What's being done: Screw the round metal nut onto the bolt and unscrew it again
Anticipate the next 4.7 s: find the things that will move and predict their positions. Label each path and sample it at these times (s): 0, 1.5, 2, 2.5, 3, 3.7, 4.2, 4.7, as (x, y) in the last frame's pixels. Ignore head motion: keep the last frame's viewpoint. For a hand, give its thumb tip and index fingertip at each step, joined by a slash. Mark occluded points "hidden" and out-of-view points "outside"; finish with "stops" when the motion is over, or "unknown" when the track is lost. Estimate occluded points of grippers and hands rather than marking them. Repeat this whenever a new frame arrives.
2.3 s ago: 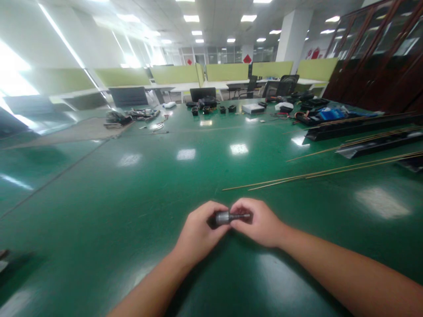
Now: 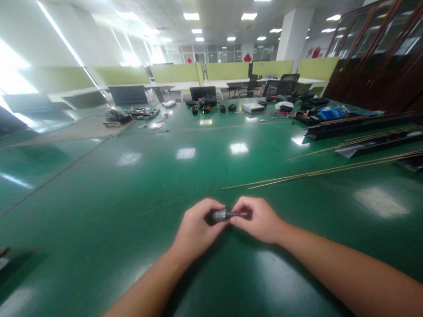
dark bolt with round metal nut: (224, 215) (219, 212) (219, 212) (216, 209) (205, 192) (130, 238) (85, 269) outside
left hand: (225, 219)/(224, 212) (219, 216)/(218, 208) (220, 215)/(218, 208) (218, 213)/(215, 205) (212, 197)/(207, 189) (144, 244)/(136, 235) unknown
right hand: (232, 221)/(234, 218) (234, 218)/(236, 215) (235, 218)/(237, 216) (234, 212)/(238, 210) (246, 188)/(251, 203) (242, 191)/(254, 205) (239, 192)/(251, 207) (234, 198)/(241, 213)

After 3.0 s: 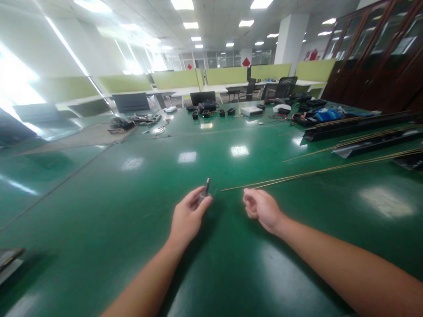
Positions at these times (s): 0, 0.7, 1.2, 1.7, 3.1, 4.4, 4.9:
dark bolt with round metal nut: (205, 194) (135, 238) (96, 265) outside outside (145, 227) (227, 219)
left hand: (212, 198)/(207, 191) (148, 243)/(141, 235) unknown
right hand: (244, 189)/(249, 203) (240, 192)/(252, 205) (237, 193)/(249, 207) (232, 199)/(240, 213) (223, 223)/(225, 234) (225, 218)/(229, 229) (241, 189)/(241, 210)

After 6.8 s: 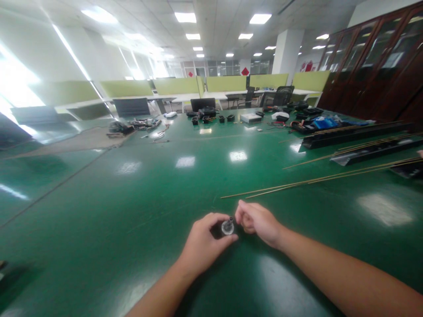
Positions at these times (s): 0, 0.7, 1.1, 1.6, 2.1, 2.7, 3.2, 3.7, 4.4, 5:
left hand: (235, 238)/(233, 222) (229, 235)/(232, 222) (232, 236)/(234, 221) (235, 232)/(234, 221) (228, 226)/(230, 212) (227, 226)/(230, 212) (226, 227)/(231, 214) (227, 229)/(234, 216) stops
right hand: (239, 200)/(239, 222) (239, 200)/(239, 222) (240, 201)/(240, 222) (238, 201)/(240, 221) (244, 222)/(240, 209) (238, 229)/(231, 221) (236, 230)/(231, 221) (235, 230)/(231, 224) (234, 231)/(231, 227) (234, 231)/(233, 227)

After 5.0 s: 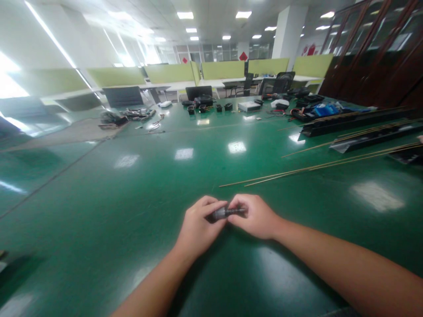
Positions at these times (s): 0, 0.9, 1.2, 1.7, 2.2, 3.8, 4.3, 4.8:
dark bolt with round metal nut: (225, 213) (224, 213) (224, 212) (223, 211) (220, 210) (151, 209) (110, 243) outside
left hand: (225, 216)/(230, 206) (225, 216)/(229, 206) (225, 215)/(229, 205) (223, 214)/(227, 204) (222, 214)/(225, 203) (175, 205)/(164, 196) unknown
right hand: (231, 218)/(231, 214) (231, 217)/(232, 215) (231, 216)/(232, 215) (231, 214)/(232, 212) (231, 213)/(232, 210) (237, 191)/(250, 208) (232, 194)/(246, 210) (226, 211)/(239, 221)

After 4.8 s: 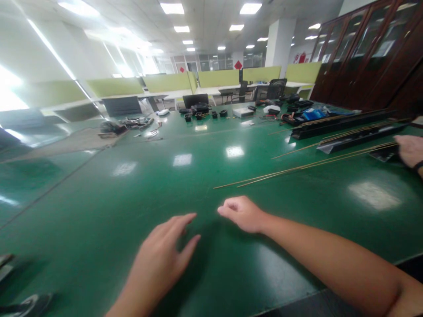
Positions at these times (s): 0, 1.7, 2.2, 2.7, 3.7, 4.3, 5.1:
dark bolt with round metal nut: (30, 306) (30, 306) (96, 254) (130, 228) (215, 211) stops
right hand: (218, 210)/(230, 220) (230, 225)/(220, 216) (228, 222)/(220, 217) (229, 224)/(220, 215) (225, 216)/(219, 210) stops

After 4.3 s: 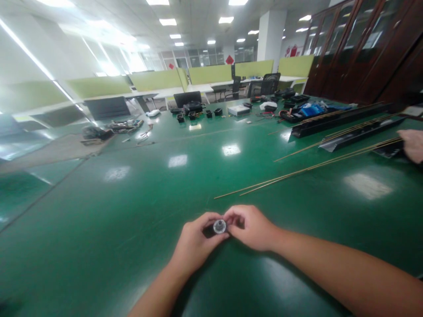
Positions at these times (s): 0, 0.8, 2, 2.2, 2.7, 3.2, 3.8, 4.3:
left hand: (226, 235)/(225, 223) (226, 235)/(223, 222) (223, 227)/(222, 218) (223, 228)/(225, 217) (221, 230)/(222, 223) stops
right hand: (230, 229)/(224, 226) (230, 228)/(223, 227) (230, 232)/(224, 217) (229, 231)/(225, 217) (230, 233)/(227, 225) stops

